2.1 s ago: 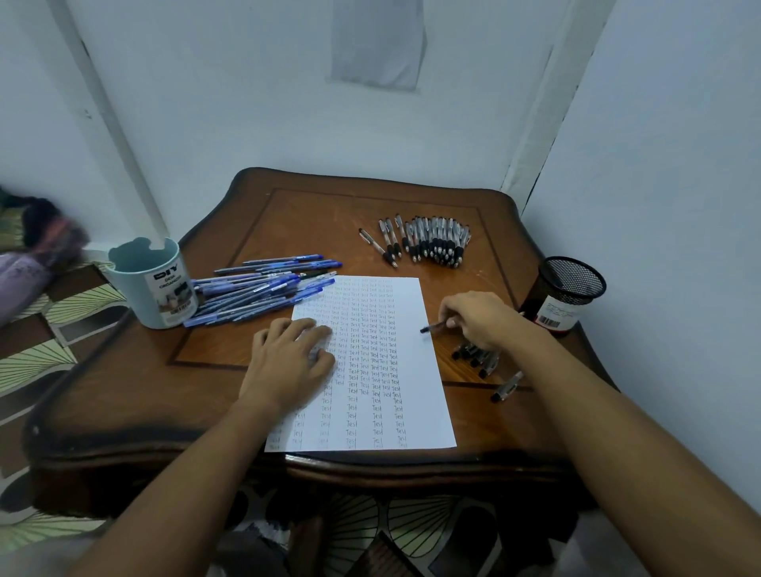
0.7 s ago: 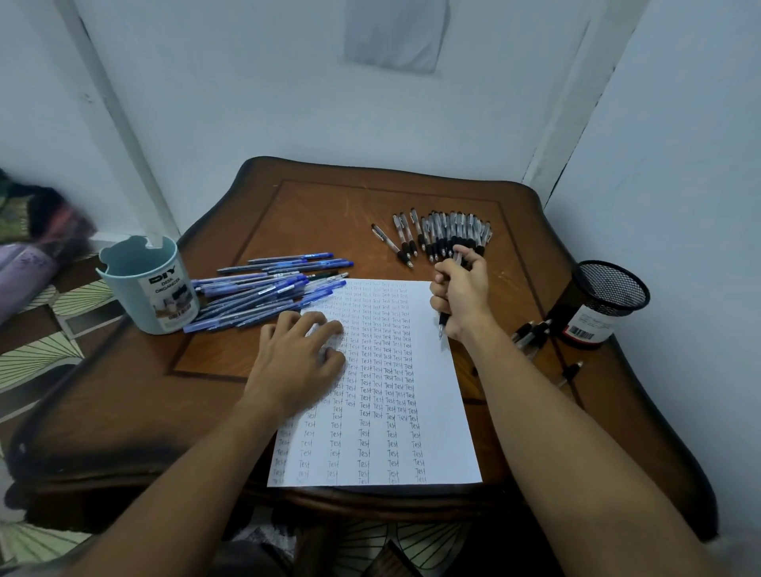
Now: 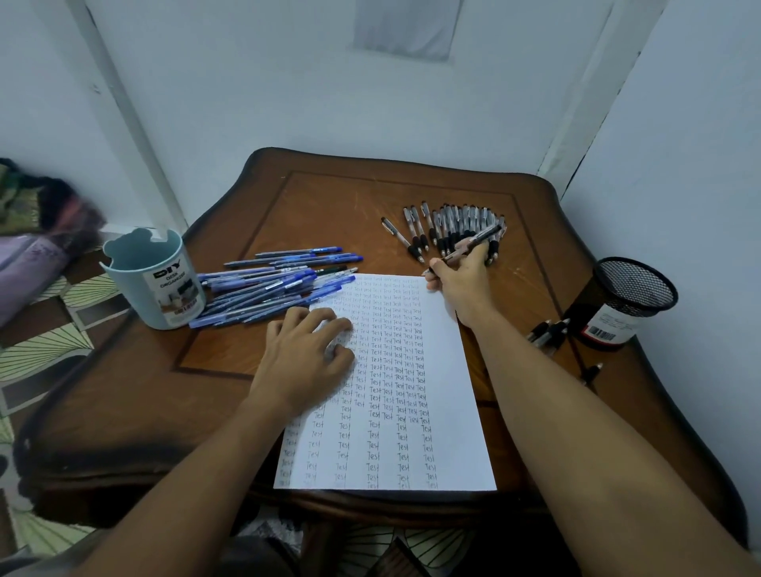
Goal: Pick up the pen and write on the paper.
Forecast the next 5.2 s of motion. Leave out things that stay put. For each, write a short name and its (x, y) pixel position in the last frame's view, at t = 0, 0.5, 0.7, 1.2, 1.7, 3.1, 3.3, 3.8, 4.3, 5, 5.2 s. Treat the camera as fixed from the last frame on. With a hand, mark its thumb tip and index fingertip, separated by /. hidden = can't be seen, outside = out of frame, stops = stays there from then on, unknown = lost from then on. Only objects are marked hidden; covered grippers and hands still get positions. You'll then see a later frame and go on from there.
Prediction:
clear pen with black grip: (464, 249) (463, 253) (463, 252) (468, 252) (464, 251) (473, 261) (462, 251) (437, 227) hidden hidden hidden
clear pen with black grip: hidden hidden hidden hidden hidden hidden hidden hidden (508, 351) (497, 344) (487, 300)
right hand: (437, 261)/(454, 249) (435, 274)/(443, 265) (434, 271)/(442, 263) (437, 270)/(446, 263) (434, 271)/(442, 263) (475, 234)/(462, 239) (455, 253)/(446, 253) (435, 234)/(442, 230) (498, 301)/(474, 312) (494, 340)/(486, 341) (487, 298)/(470, 293)

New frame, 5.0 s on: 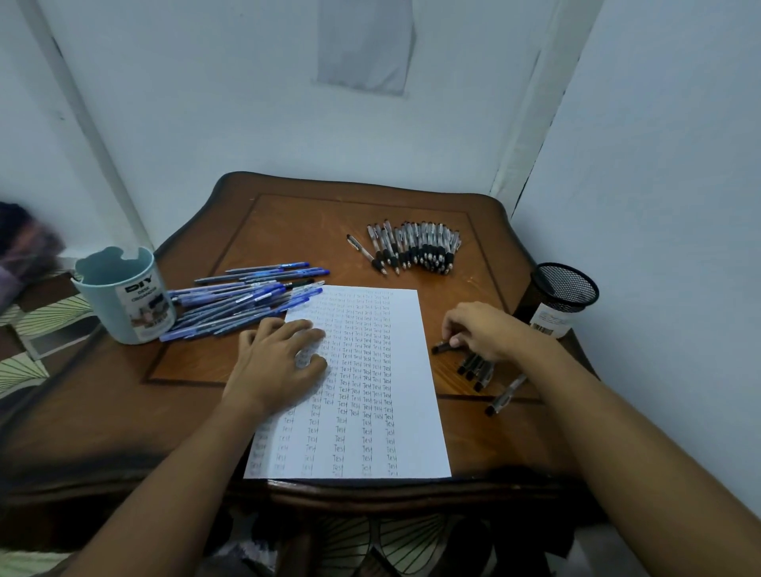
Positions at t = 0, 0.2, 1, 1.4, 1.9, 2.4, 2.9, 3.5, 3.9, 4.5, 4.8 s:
clear pen with black grip: (454, 344) (443, 304) (423, 270) (428, 264) (427, 267) (426, 267) (428, 267) (427, 266) (433, 270) stops
right hand: (451, 340)/(444, 341) (442, 302)/(428, 298) (427, 256)/(425, 262) (399, 284)/(406, 276) (400, 287)/(405, 278) (398, 284)/(404, 276) (402, 286)/(406, 279) (403, 287)/(407, 280) (414, 267)/(411, 278) (420, 263)/(418, 263) (412, 270)/(414, 270)

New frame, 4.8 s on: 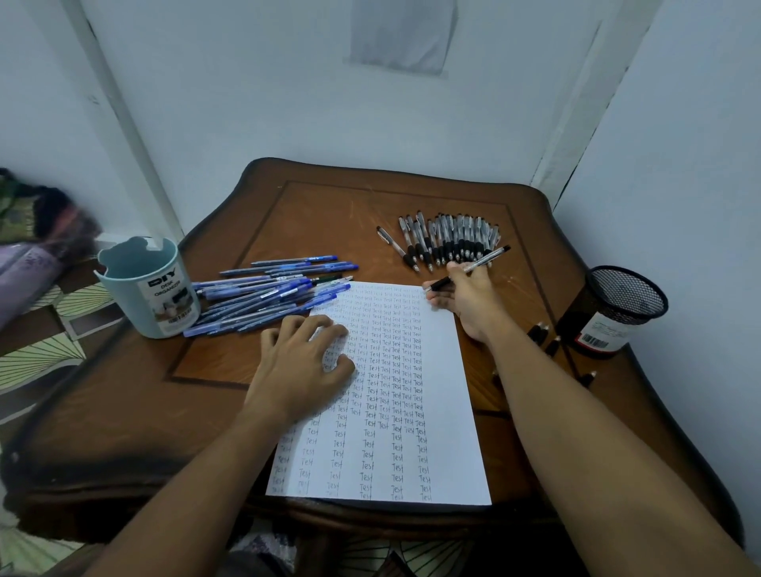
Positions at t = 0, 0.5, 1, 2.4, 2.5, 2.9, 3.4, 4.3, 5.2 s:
clear pen with black grip: (468, 268) (436, 247) hidden hidden hidden hidden hidden hidden hidden
clear pen with black grip: (529, 336) (529, 336) (529, 336) (483, 281) (482, 283) (475, 285) (469, 272) (460, 270) (463, 268)
right hand: (447, 267)/(449, 267) (433, 248)/(443, 260) (472, 277)/(458, 278) (493, 264)/(480, 235) (487, 264)/(478, 236) (473, 268)/(470, 258) (443, 282)/(452, 277) (432, 288)/(440, 278) (434, 289)/(443, 279)

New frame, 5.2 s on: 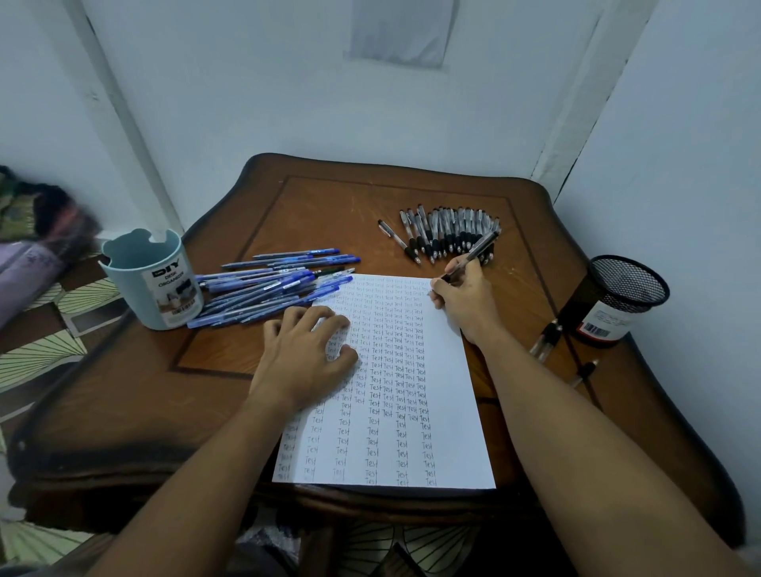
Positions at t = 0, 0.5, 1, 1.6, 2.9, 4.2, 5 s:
clear pen with black grip: (542, 339) (542, 339) (542, 339) (542, 339) (542, 339) (502, 279) (473, 279)
right hand: (437, 281)/(446, 271) (440, 282)/(448, 272) (474, 248)/(451, 277) (450, 270)/(453, 271) (500, 298)/(477, 307) (483, 272)/(483, 232) (444, 293)/(450, 285)

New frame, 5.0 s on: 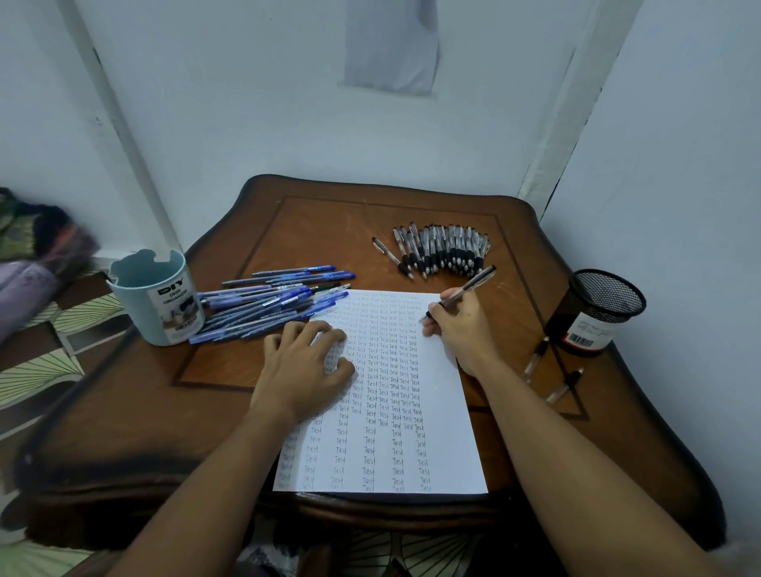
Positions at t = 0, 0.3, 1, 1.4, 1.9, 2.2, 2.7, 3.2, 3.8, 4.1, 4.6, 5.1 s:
clear pen with black grip: (459, 294) (453, 276) (450, 283) (452, 282) (458, 281) (455, 283) (463, 288) (465, 285) (429, 239) (407, 247) hidden hidden
clear pen with black grip: (536, 358) (536, 358) (536, 358) (536, 358) (536, 358) (536, 358) (536, 358) (536, 358) (536, 358) (536, 358) (536, 358) (535, 391)
right hand: (434, 307)/(441, 299) (429, 297)/(435, 287) (427, 301)/(434, 293) (427, 301)/(432, 294) (432, 299)/(439, 292) (431, 301)/(437, 294) (456, 280)/(442, 290) (451, 280)/(450, 281) (426, 260)/(431, 260) (410, 257)/(423, 259) (438, 292)/(430, 288) (528, 358)/(505, 365)

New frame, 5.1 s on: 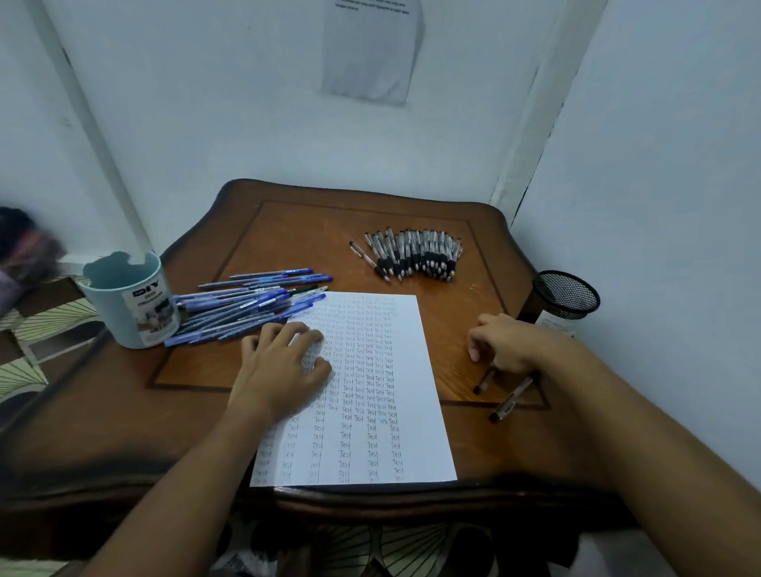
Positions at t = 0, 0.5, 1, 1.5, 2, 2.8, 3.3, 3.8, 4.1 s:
clear pen with black grip: (490, 372) (445, 298) (441, 315) (424, 307) (427, 312) (433, 288) stops
right hand: (498, 353)/(476, 361) (441, 299)/(436, 285) (436, 290)/(435, 269) (419, 292)/(435, 275) (425, 285)/(417, 296) (405, 308)/(411, 299) stops

